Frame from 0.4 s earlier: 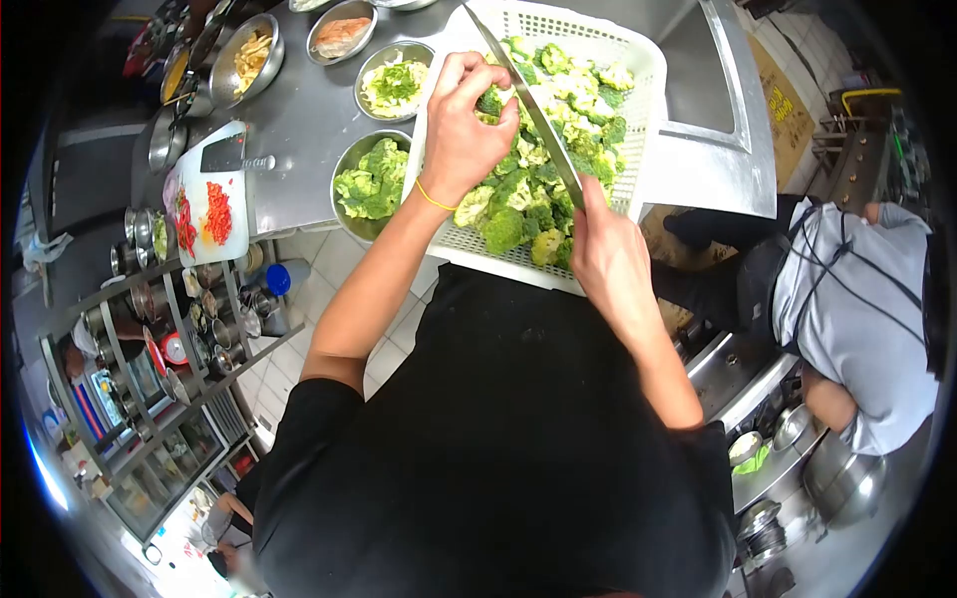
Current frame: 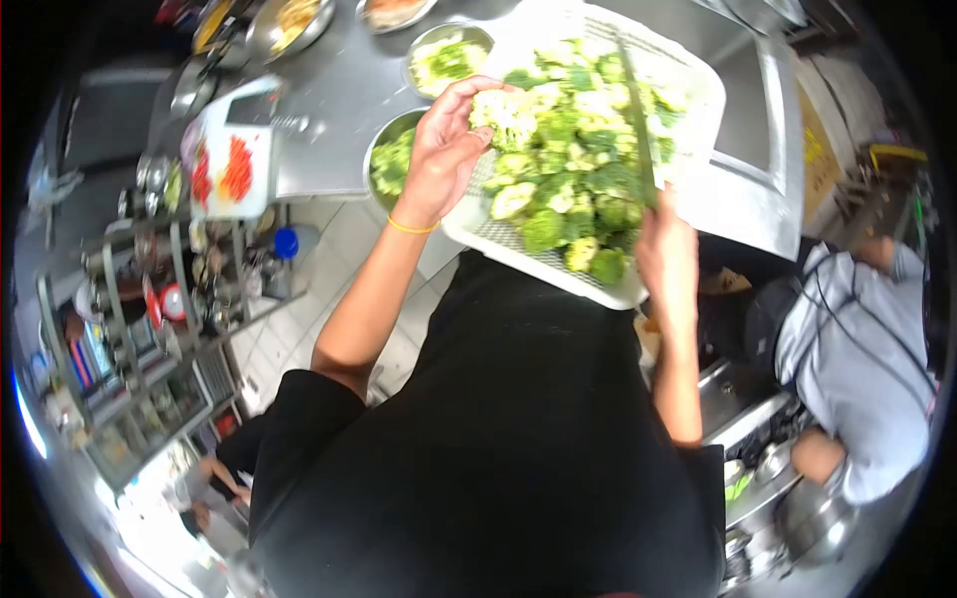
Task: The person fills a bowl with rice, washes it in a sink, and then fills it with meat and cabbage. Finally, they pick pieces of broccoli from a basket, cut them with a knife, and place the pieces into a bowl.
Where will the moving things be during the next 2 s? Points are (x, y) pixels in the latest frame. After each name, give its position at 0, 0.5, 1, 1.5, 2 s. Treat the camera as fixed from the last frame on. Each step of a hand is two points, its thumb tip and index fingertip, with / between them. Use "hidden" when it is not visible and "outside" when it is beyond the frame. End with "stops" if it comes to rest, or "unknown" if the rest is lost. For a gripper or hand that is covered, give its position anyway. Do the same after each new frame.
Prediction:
long kitchen knife: (641, 138) (660, 159) (733, 248) (694, 173) (605, 156)
broccoli floret: (498, 115) (427, 157) (416, 161) stops
broccoli floret: hidden hidden (681, 105) (644, 79) (522, 92)
left hand: (494, 125)/(490, 77) (437, 163)/(426, 145) (676, 105)/(693, 98) (633, 68)/(641, 60) (524, 106)/(528, 71)
right hand: (651, 210)/(661, 180) (665, 231)/(674, 203) (717, 290)/(728, 270) (694, 252)/(704, 222) (643, 239)/(644, 203)

